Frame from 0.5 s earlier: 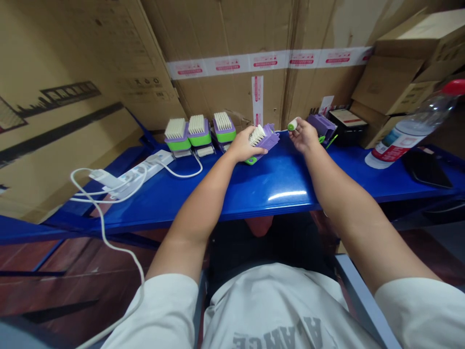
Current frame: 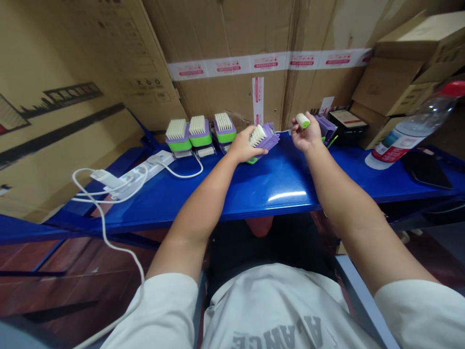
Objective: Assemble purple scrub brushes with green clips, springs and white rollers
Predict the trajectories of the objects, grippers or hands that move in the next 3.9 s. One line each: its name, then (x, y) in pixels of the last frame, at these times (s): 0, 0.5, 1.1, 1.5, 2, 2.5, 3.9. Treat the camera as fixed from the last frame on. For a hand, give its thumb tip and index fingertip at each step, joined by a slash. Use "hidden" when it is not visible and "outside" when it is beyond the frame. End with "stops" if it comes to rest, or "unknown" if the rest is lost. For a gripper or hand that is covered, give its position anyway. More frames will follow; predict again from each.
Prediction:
white roller with green clip: (302, 121) (293, 122) (281, 129) (279, 130) (277, 133) stops
right hand: (299, 100)/(299, 118) (289, 101)/(286, 118) (274, 108)/(280, 123) (271, 115)/(279, 126) (268, 118)/(276, 127) stops

